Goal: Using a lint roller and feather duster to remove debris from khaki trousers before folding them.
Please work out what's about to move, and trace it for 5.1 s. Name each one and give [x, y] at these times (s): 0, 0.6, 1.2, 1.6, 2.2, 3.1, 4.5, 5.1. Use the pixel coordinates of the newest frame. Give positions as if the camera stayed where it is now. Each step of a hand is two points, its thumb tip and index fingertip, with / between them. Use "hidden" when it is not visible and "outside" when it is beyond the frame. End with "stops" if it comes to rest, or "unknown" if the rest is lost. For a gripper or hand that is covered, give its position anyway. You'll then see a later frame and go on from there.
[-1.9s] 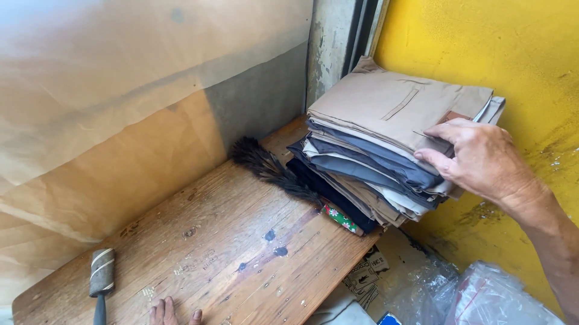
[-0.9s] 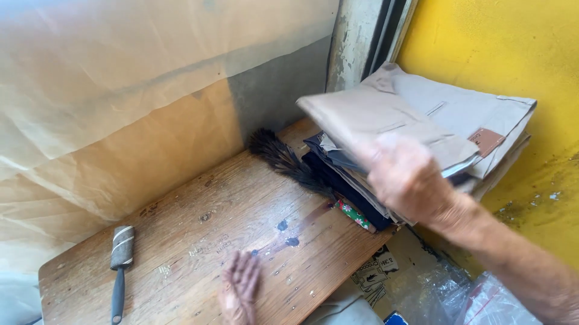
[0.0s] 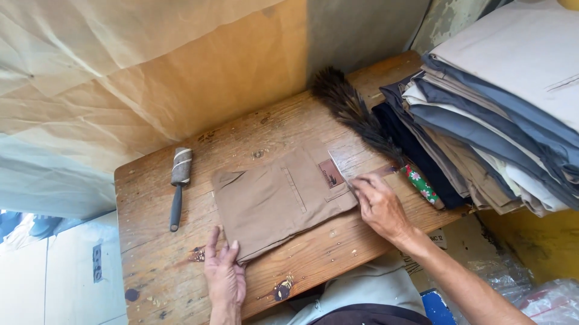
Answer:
khaki trousers with brown leather patch: [280, 199] [286, 203] [282, 207] [256, 232] [239, 238] [254, 221] [267, 202] [223, 243]
feather duster with green floral handle: [374, 134] [374, 134] [374, 134] [374, 134] [374, 134] [374, 134] [366, 125] [377, 150]
left hand: [234, 245]/[215, 229] [266, 254]/[252, 236] [260, 234]/[255, 228] [200, 276]/[193, 266] [155, 311]/[144, 306] [173, 302]/[171, 295] [192, 283]/[189, 276] outside
right hand: [359, 193]/[351, 184] [354, 190]/[353, 182] [268, 277]/[252, 273] [330, 182]/[345, 160] [333, 184]/[318, 164] [341, 140]/[334, 130] [380, 163]/[385, 143] [404, 191]/[407, 170]

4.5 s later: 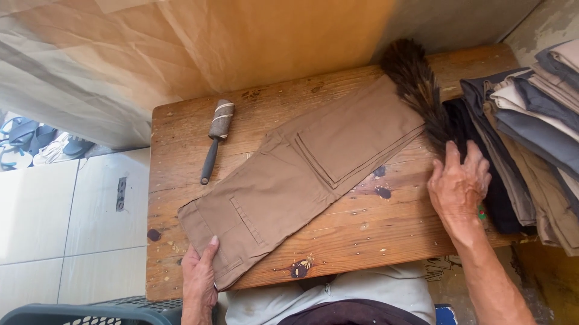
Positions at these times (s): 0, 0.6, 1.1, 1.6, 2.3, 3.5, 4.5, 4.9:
khaki trousers with brown leather patch: [303, 176] [245, 204] [252, 190] [273, 190] [306, 170] [281, 172] [281, 171] [298, 191]
feather duster with green floral handle: [434, 117] [440, 149] [442, 163] [447, 165] [479, 195] [386, 154] [395, 107] [315, 157]
left hand: [215, 238]/[212, 230] [138, 278]/[118, 286] [260, 199]/[238, 201] [286, 176]/[274, 168] [317, 181]/[302, 153] [295, 201]/[255, 170] [288, 195]/[254, 170] [294, 193]/[278, 181]
right hand: [438, 164]/[451, 143] [457, 199]/[469, 178] [460, 203]/[466, 187] [468, 202]/[471, 186] [472, 264]/[487, 245] [426, 200]/[404, 172] [384, 136]/[390, 133] [363, 129]/[356, 131]

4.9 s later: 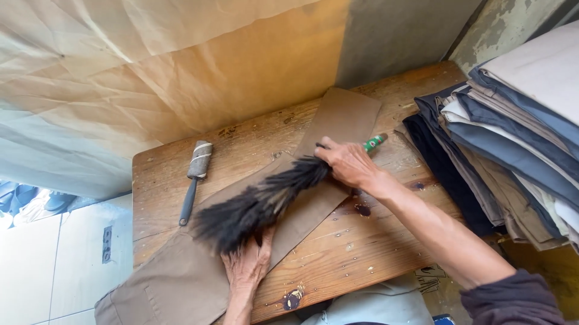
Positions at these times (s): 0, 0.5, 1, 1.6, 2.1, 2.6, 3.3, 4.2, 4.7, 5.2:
khaki trousers with brown leather patch: [276, 221] [263, 201] [269, 192] [271, 197] [262, 208] [259, 211] [266, 210] [247, 220] [254, 232] [307, 184]
feather duster with green floral handle: [289, 185] [290, 152] [300, 142] [337, 205] [305, 259] [309, 201] [324, 186] [281, 220] [260, 210] [339, 143]
left hand: [271, 224]/[257, 213] [271, 226]/[236, 205] [287, 221]/[257, 197] [271, 217]/[251, 197] [213, 222]/[202, 208] [140, 294]/[132, 280] [136, 298]/[92, 324] [128, 323]/[119, 318] [142, 314]/[129, 312] [229, 233]/[214, 228]
right hand: [330, 154]/[324, 156] [329, 138]/[324, 139] [312, 166]/[323, 142] [388, 251]/[363, 223] [354, 269]/[336, 250] [329, 233]/[322, 209] [330, 220]/[342, 218] [276, 264]/[279, 247] [308, 226]/[299, 227] [358, 183]/[360, 169]

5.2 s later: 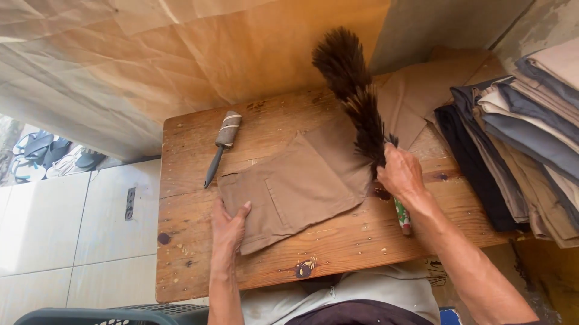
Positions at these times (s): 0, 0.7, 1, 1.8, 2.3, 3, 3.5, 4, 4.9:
khaki trousers with brown leather patch: [330, 162] [351, 147] [345, 149] [338, 152] [329, 150] [331, 145] [318, 154] [333, 179] [325, 195]
feather duster with green floral handle: [366, 126] [319, 201] [317, 205] [323, 181] [326, 193] [351, 197] [426, 170] [438, 163] [354, 131]
left hand: [251, 200]/[237, 195] [248, 187]/[240, 187] [229, 184]/[253, 182] [254, 187]/[231, 169] [283, 190]/[258, 180] [278, 171]/[257, 176] [276, 160]/[276, 152] [342, 233]/[345, 215] [253, 217]/[241, 217]
right hand: [380, 168]/[384, 155] [341, 240]/[328, 204] [337, 236]/[326, 210] [344, 219]/[338, 192] [358, 218]/[341, 202] [389, 226]/[373, 205] [433, 201]/[435, 179] [440, 195]/[449, 178] [357, 162]/[370, 157]

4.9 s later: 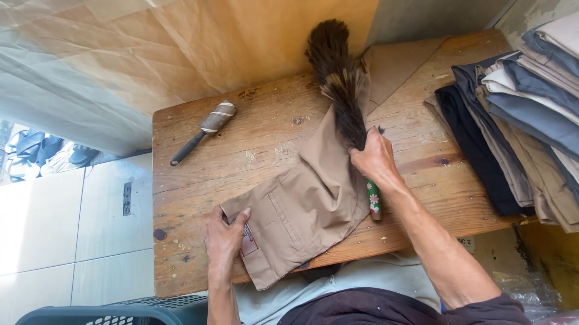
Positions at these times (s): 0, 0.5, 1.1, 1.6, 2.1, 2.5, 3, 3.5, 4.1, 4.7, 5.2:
khaki trousers with brown leather patch: [321, 185] [330, 167] [341, 169] [326, 165] [300, 163] [309, 163] [299, 173] [295, 171] [304, 171] [315, 166] [325, 150]
feather duster with green floral handle: [350, 117] [407, 128] [326, 198] [328, 208] [421, 162] [425, 162] [415, 141] [374, 53] [430, 127] [425, 130] [423, 132]
left hand: [248, 211]/[236, 210] [228, 192]/[214, 192] [210, 197]/[214, 191] [232, 200]/[219, 189] [242, 168]/[212, 151] [293, 143]/[284, 152] [276, 172]/[268, 179] [279, 172]/[269, 177] [281, 172]/[275, 171] [338, 128]/[329, 119] [355, 72]/[353, 52]
right hand: [353, 150]/[367, 143] [400, 154]/[417, 152] [358, 226]/[342, 203] [370, 235]/[344, 225] [418, 199]/[424, 171] [424, 190]/[439, 158] [388, 170]/[408, 149] [348, 79]/[350, 83] [409, 144]/[411, 145] stops

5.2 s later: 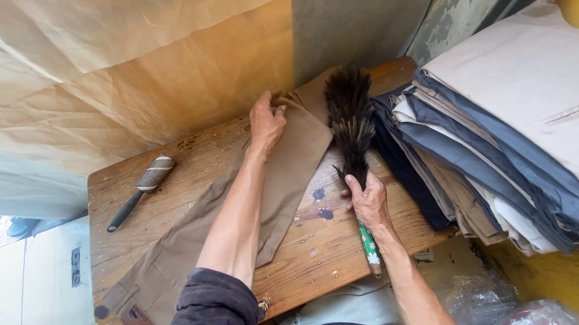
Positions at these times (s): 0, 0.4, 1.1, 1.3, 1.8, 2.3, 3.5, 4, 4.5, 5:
khaki trousers with brown leather patch: [276, 185] [259, 179] [240, 194] [240, 208] [240, 199] [247, 202] stops
feather duster with green floral handle: [355, 162] [357, 162] [283, 252] [340, 184] [330, 217] [333, 209] [336, 211] [342, 212] stops
left hand: [285, 112]/[280, 94] [270, 188]/[231, 159] [221, 237]/[187, 217] [207, 247]/[183, 216] [234, 231]/[204, 209] [250, 231]/[208, 211] [243, 235]/[207, 214] [248, 229]/[209, 211] stops
right hand: [348, 176]/[347, 179] [352, 175]/[351, 180] [322, 255]/[292, 239] [366, 209]/[356, 185] [355, 232]/[346, 213] [361, 230]/[345, 210] [358, 231]/[348, 215] [359, 228]/[352, 210] stops

